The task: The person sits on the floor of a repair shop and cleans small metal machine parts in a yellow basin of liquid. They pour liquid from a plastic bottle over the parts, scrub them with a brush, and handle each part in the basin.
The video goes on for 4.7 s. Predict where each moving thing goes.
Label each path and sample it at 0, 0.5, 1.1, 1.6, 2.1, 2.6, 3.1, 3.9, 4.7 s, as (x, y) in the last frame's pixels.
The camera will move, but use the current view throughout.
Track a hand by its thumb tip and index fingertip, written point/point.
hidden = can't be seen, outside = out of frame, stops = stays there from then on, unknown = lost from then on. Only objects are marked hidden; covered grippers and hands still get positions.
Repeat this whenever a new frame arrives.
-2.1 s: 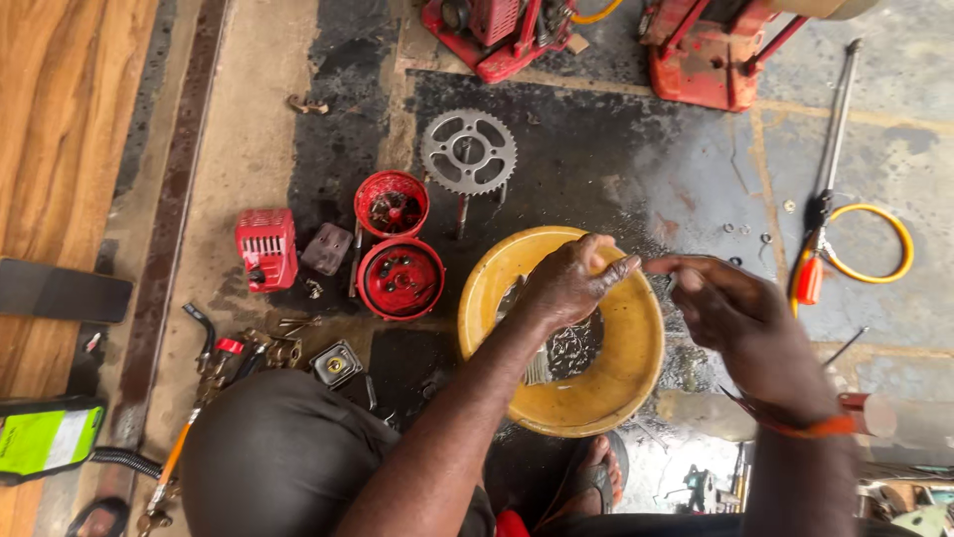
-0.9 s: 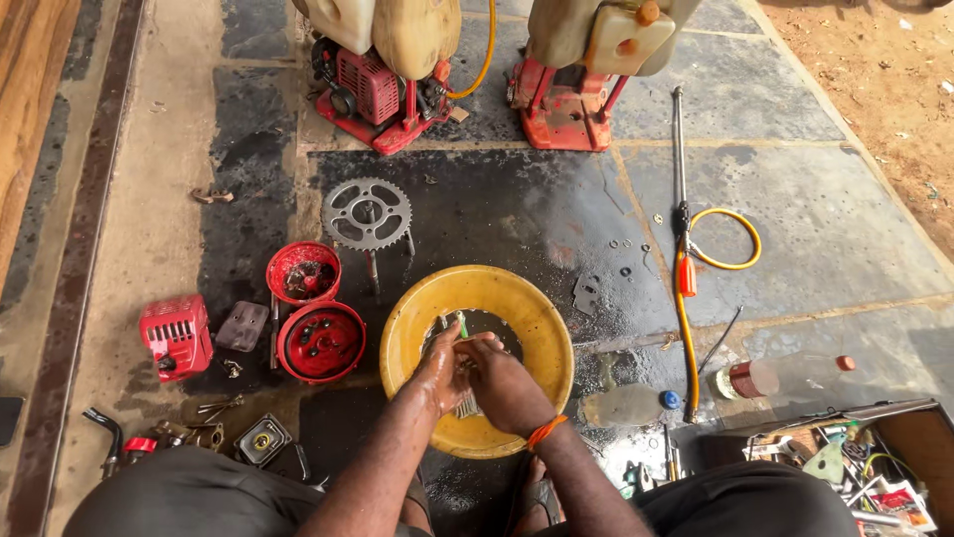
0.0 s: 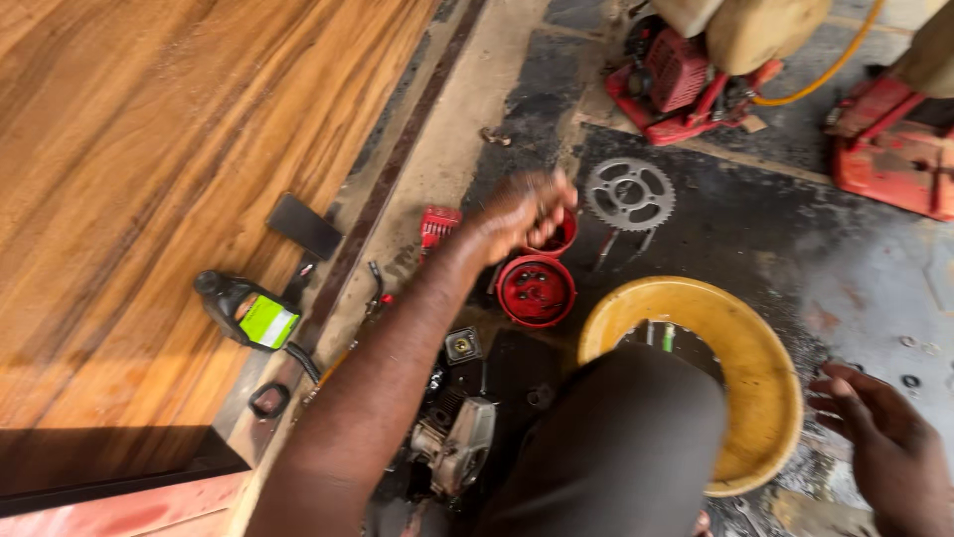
flat dark gasket plate: (837, 377) (837, 377) (837, 377) (837, 377) (837, 377) (837, 377) (831, 396) (744, 344) (652, 311)
left hand: (559, 179)/(563, 202) (494, 331)/(497, 327) (492, 327)/(490, 315) (497, 276)/(476, 287) (669, 234)/(639, 204) (665, 387)/(644, 328) (646, 377)/(618, 319) (729, 325)/(725, 334) (665, 303)/(663, 294)
right hand: (843, 387)/(833, 373) (864, 522)/(874, 513) (834, 512)/(839, 500) outside outside (888, 453)/(913, 450) (807, 399)/(850, 423) (762, 342)/(755, 348) (645, 405)/(660, 405)

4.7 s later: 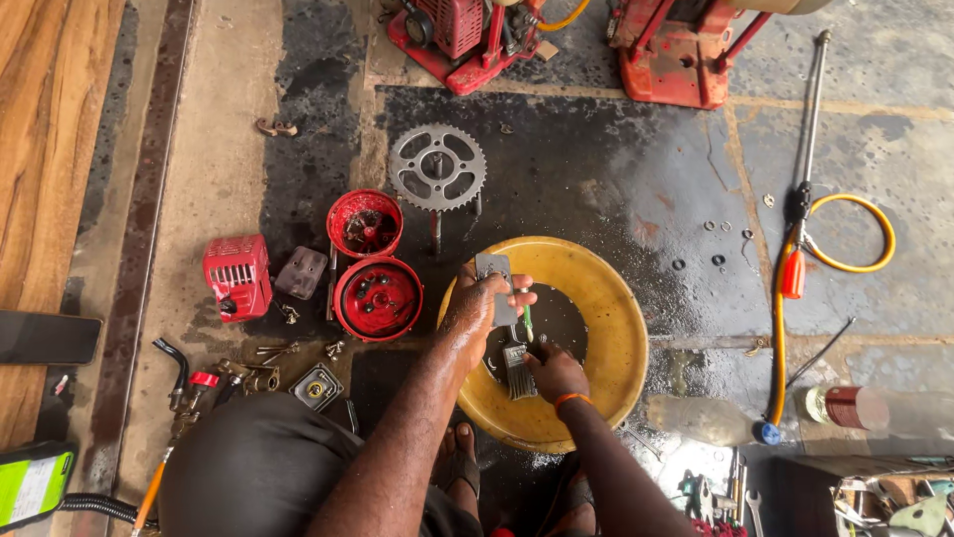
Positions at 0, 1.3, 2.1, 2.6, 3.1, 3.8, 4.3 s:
flat dark gasket plate: (496, 286) (549, 324) (555, 323) (557, 334) (555, 328) (538, 310) (558, 309)
black-handled paintbrush: (517, 359) (599, 333) (597, 342) (600, 332) (584, 328) (565, 364) (583, 359)
left hand: (506, 274)/(505, 261) (533, 286)/(568, 292) (535, 281)/(569, 290) (540, 285)/(574, 301) (541, 286)/(573, 301) (522, 268)/(547, 281) (549, 283)/(556, 279)
right hand: (528, 358)/(542, 350) (555, 325)/(558, 303) (558, 345)/(556, 328) (559, 331)/(558, 316) (563, 342)/(556, 319) (561, 366)/(559, 348) (571, 358)/(571, 353)

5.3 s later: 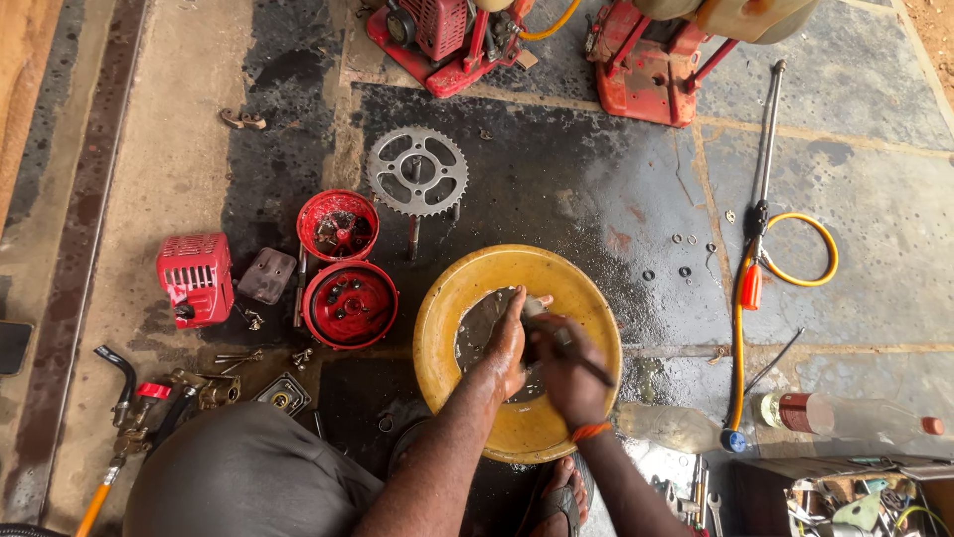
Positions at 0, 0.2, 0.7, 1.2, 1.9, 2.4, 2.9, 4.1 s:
flat dark gasket plate: (531, 321) (536, 328) (534, 338) (528, 319) (528, 316) (519, 324) (527, 317) (492, 329)
black-handled paintbrush: (571, 351) (569, 332) (554, 335) (551, 370) (555, 367) (591, 342) (551, 355) (578, 354)
left hand: (515, 291)/(551, 299) (521, 298)/(549, 304) (522, 293)/(556, 305) (515, 290)/(549, 293) (510, 290)/(545, 295) (506, 290)/(536, 297) (513, 295)/(550, 312) (508, 304)/(513, 303)
right hand: (538, 338)/(538, 322) (540, 333)/(540, 316) (544, 340)/(541, 325) (541, 366)/(536, 348) (539, 366)/(537, 350) (558, 330)/(560, 315) (537, 327)/(536, 311) (522, 364)/(524, 366)

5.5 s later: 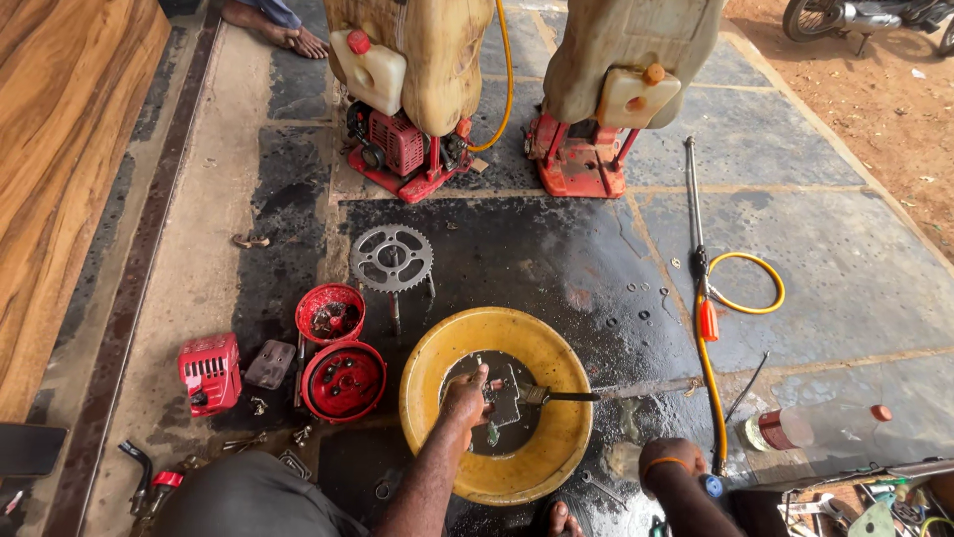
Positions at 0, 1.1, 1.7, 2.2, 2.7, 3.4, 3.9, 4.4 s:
clear plastic bottle with blue cap: (638, 462) (656, 356) (679, 347) (664, 345) (724, 359) (678, 360) (730, 352) (744, 358)
left hand: (488, 362)/(496, 372) (504, 359)/(507, 358) (505, 359)/(499, 350) (503, 346)/(509, 353) (500, 336)/(526, 361) (480, 346)/(506, 357) (503, 343)/(528, 363) (507, 356)/(506, 352)
right hand: (641, 491)/(661, 457) (585, 385)/(607, 347) (603, 370)/(634, 339) (595, 371)/(625, 340) (624, 379)/(663, 339) (596, 393)/(631, 347) (632, 367)/(681, 332) (639, 365)/(691, 332)

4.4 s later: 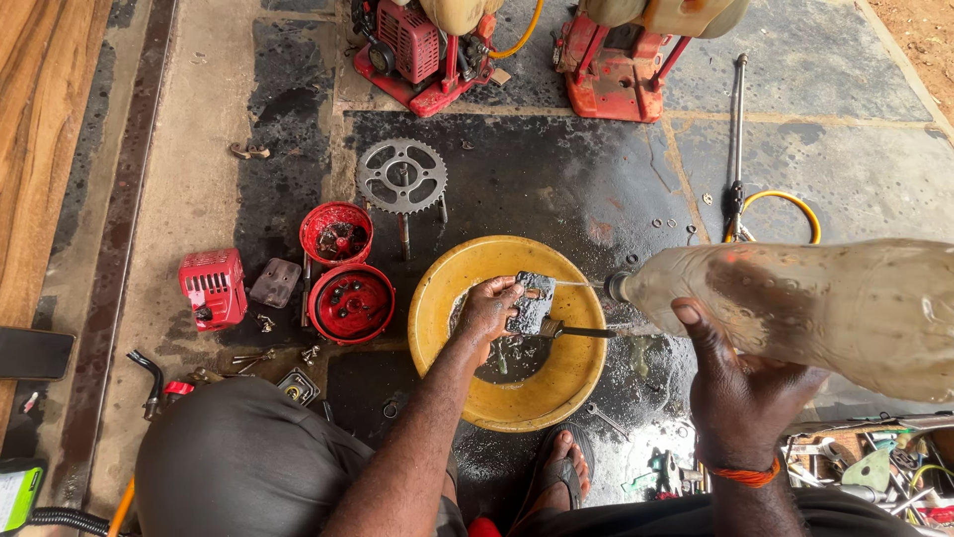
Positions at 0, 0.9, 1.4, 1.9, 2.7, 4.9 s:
flat dark gasket plate: (531, 303) (519, 285) (562, 266) (534, 219) (526, 209) hidden
clear plastic bottle with blue cap: (797, 306) (767, 270) (716, 330) (722, 385) (732, 393) (745, 384)
left hand: (520, 288)/(519, 284) (507, 273)/(507, 270) (547, 265)/(543, 260) (517, 230)/(509, 219) (496, 216)/(487, 206) (226, 300)/(238, 310)
right hand: (676, 306)/(739, 273) (692, 284)/(715, 265) (727, 306)/(684, 336) (715, 401)/(759, 388) (745, 364)/(794, 370) (790, 337)/(793, 318)

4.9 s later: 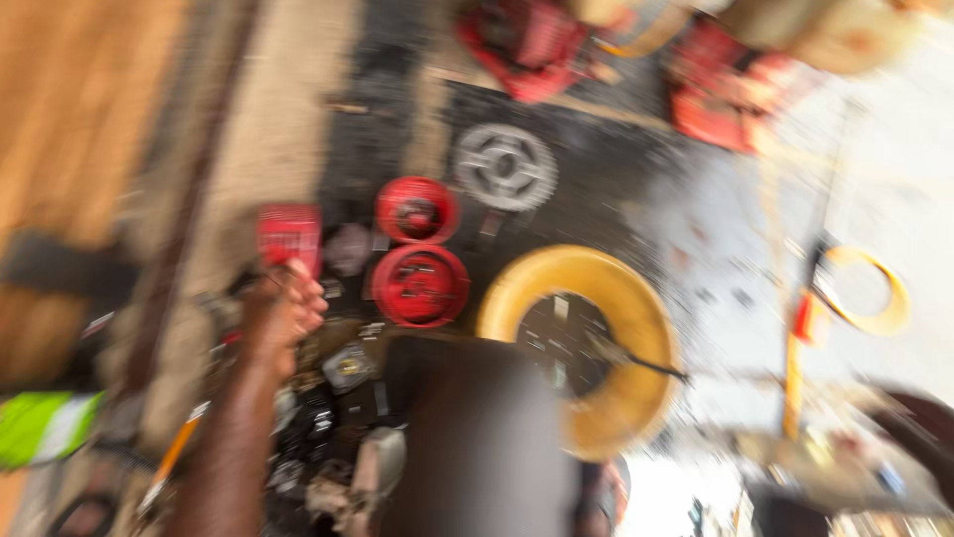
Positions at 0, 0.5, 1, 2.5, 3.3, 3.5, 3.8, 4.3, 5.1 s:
small metal ring part: hidden hidden hidden hidden hidden (542, 384) (582, 337) (577, 353) (567, 322)
left hand: (299, 259)/(306, 269) (588, 214)/(551, 198) (593, 258)/(553, 237) (600, 286)/(566, 255) (588, 288)/(554, 257) (583, 289)/(549, 257) (588, 277)/(562, 304) (570, 322)/(582, 327) (564, 310)/(569, 312)
right hand: (886, 424)/(887, 402) (623, 386)/(638, 378) (514, 374)/(511, 338) (645, 321)/(646, 323) (524, 397)/(531, 385) (533, 385)/(541, 378) (590, 343)/(592, 337) (630, 350)/(609, 342) (597, 375)/(598, 340)

